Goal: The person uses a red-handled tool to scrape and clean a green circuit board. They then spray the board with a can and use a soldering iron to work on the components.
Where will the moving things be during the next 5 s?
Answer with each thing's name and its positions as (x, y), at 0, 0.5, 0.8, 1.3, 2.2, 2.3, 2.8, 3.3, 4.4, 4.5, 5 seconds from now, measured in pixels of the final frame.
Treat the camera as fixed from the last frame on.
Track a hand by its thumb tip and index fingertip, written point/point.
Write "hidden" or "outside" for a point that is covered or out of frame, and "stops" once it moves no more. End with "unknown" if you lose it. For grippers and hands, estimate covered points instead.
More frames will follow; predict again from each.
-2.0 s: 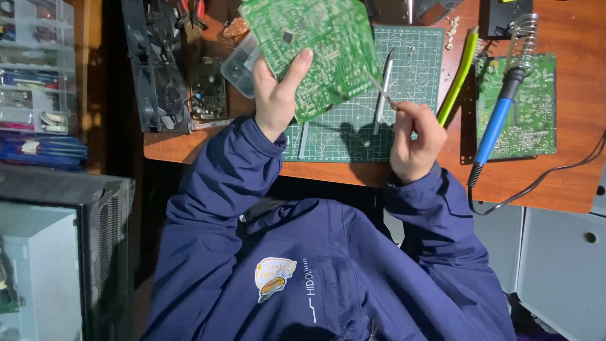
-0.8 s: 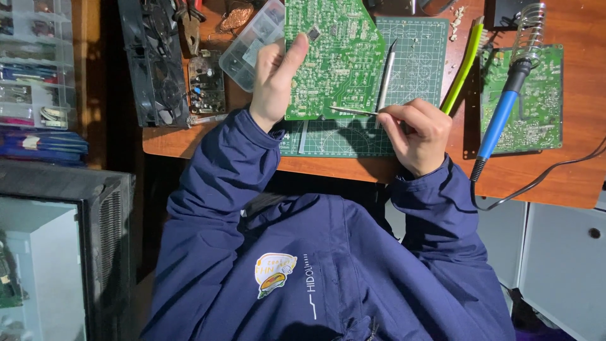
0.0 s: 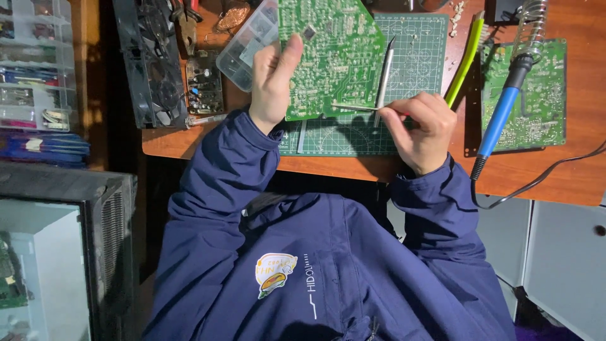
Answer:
green circuit board: (329, 54) (324, 49) (323, 48) (319, 42) (319, 40) (321, 43) (335, 55) (322, 40) (345, 49) (337, 43) (324, 32)
red-handled metal scraping tool: (374, 109) (379, 102) (373, 103) (366, 107) (370, 104) (370, 103) (371, 105) (371, 121) (418, 94) (385, 115) (373, 103)
left hand: (294, 45)/(278, 76) (284, 39)/(270, 73) (285, 40)/(273, 74) (292, 42)/(278, 72) (305, 48)/(278, 76) (310, 49)/(300, 67) (326, 65)/(294, 84) (302, 48)/(284, 72) (342, 86)/(308, 98) (338, 80)/(301, 96) (331, 78)/(298, 96)
right hand: (380, 105)/(389, 114) (390, 101)/(395, 115) (382, 105)/(386, 116) (373, 111)/(373, 117) (380, 111)/(380, 111) (380, 111)/(380, 110) (384, 112)/(377, 104) (373, 123)/(374, 126) (413, 101)/(398, 101) (401, 112)/(386, 113) (384, 112)/(377, 113)

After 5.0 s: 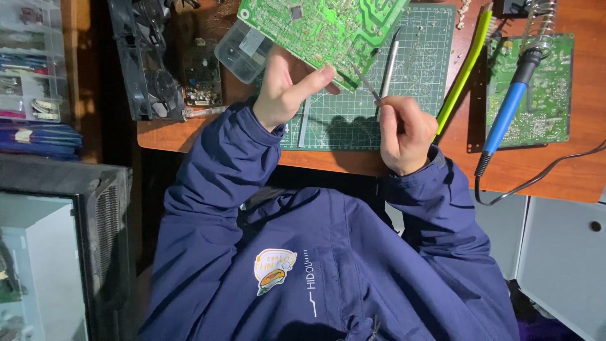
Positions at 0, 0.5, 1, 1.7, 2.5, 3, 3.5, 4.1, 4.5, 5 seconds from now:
green circuit board: (329, 21) (341, 24) (337, 21) (345, 14) (344, 14) (351, 19) (353, 21) (356, 24) (345, 15) (351, 21)
red-handled metal scraping tool: (377, 97) (375, 99) (373, 96) (369, 90) (366, 92) stops
left hand: (336, 69)/(301, 88) (343, 81)/(323, 104) (342, 73)/(318, 101) (346, 71)/(315, 101) (348, 74)/(310, 98) (347, 74)/(323, 102) (349, 78)/(334, 93) (351, 78)/(327, 87) (343, 72)/(311, 99) (344, 77)/(344, 54)
right hand: (388, 105)/(380, 107) (384, 103)/(381, 105) (383, 102)/(378, 103) (379, 97)/(375, 97) (375, 98)/(368, 100) (374, 97)/(369, 100) (373, 98)/(369, 100) (374, 96)/(369, 101) (377, 100)/(372, 104) (372, 98)/(366, 102)

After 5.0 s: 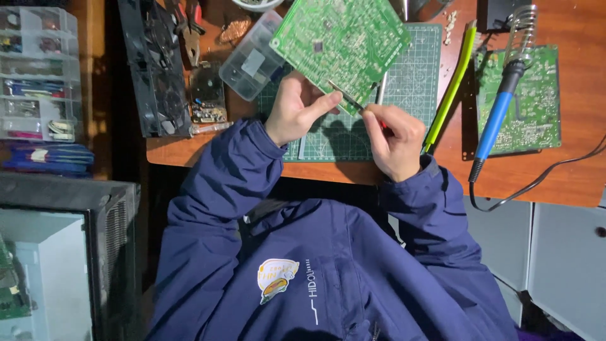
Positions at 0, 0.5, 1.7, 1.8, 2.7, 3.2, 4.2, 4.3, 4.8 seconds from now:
green circuit board: (344, 43) (340, 46) (342, 42) (342, 42) (338, 44) (344, 49) (347, 54) (347, 54) (352, 59)
red-handled metal scraping tool: (359, 108) (358, 111) (379, 104) (379, 104) (373, 105) stops
left hand: (339, 94)/(339, 72) (334, 97)/(334, 76) (330, 85)/(325, 82) (328, 84)/(329, 63) (331, 78)/(321, 58) (335, 88)/(318, 65) (329, 82)/(322, 39) (330, 82)/(322, 39) (322, 71)/(329, 37)
right hand: (366, 112)/(360, 115) (364, 115)/(361, 121) (385, 109)/(377, 116) (384, 110)/(378, 116) (379, 111)/(373, 120) stops

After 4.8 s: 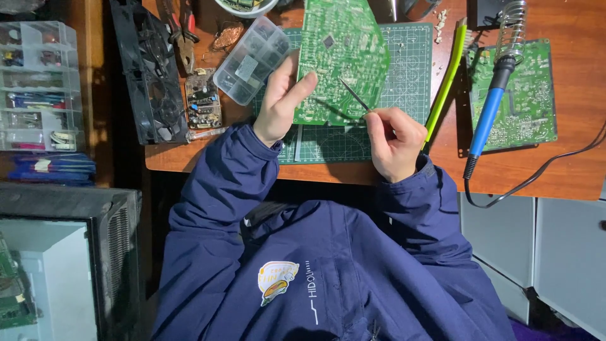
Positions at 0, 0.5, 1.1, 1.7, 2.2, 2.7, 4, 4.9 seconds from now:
green circuit board: (342, 61) (341, 54) (347, 60) (356, 63) (354, 62) (355, 64) (343, 53) (349, 58)
red-handled metal scraping tool: (365, 107) (384, 101) (391, 99) (393, 99) (389, 101) (386, 102) stops
left hand: (313, 73)/(319, 40) (301, 68)/(292, 47) (308, 75)/(302, 43) (348, 121)/(307, 48) (345, 118)/(308, 55) (343, 117)/(307, 55) (337, 107)/(289, 48) (340, 115)/(297, 53)
right hand: (371, 113)/(370, 123) (380, 111)/(386, 112) (382, 108)/(385, 119) (384, 107)/(387, 127) (382, 108)/(386, 128) (379, 109)/(389, 131) (380, 112)/(377, 121) (381, 112)/(380, 122)

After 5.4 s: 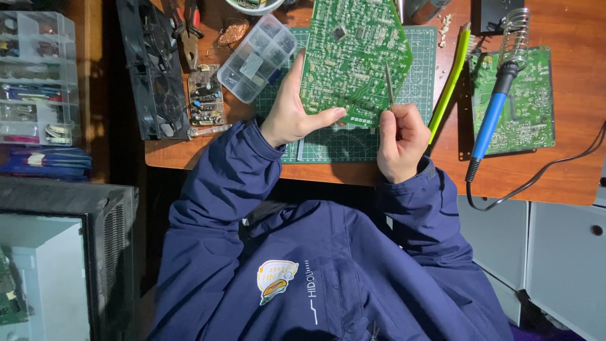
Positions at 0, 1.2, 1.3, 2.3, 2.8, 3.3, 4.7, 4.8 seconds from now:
green circuit board: (355, 57) (359, 57) (358, 56) (328, 44) (325, 41) (334, 45) stops
red-handled metal scraping tool: (391, 103) (397, 102) (396, 102) (390, 108) (363, 123) (368, 111) (357, 109) (357, 109)
left hand: (340, 111)/(306, 51) (343, 120)/(308, 48) (343, 119)/(308, 48) (297, 63)/(274, 29) (294, 60)/(273, 30) (305, 68)/(281, 36) (335, 95)/(280, 47) (331, 91)/(274, 43)
right hand: (389, 112)/(386, 124) (391, 111)/(390, 124) (391, 111)/(390, 124) (388, 118)/(383, 131) (366, 126)/(377, 141) (369, 119)/(366, 122) (359, 118)/(362, 129) (358, 119)/(361, 130)

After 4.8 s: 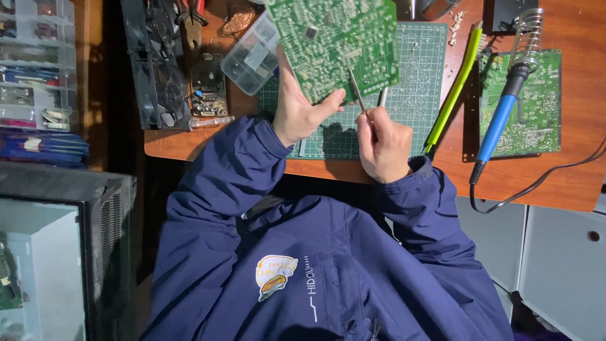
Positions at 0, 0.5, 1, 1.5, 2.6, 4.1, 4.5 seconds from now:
green circuit board: (338, 41) (336, 37) (331, 36) (325, 38) (316, 34) (337, 46) (341, 51)
left hand: (337, 87)/(281, 36) (339, 87)/(290, 30) (339, 85)/(299, 33) (339, 79)/(309, 58) (325, 65)/(290, 24) (334, 82)/(318, 48) (335, 86)/(322, 50)
right hand: (363, 117)/(366, 128) (361, 118)/(362, 128) (360, 118)/(364, 130) (355, 119)/(356, 129) stops

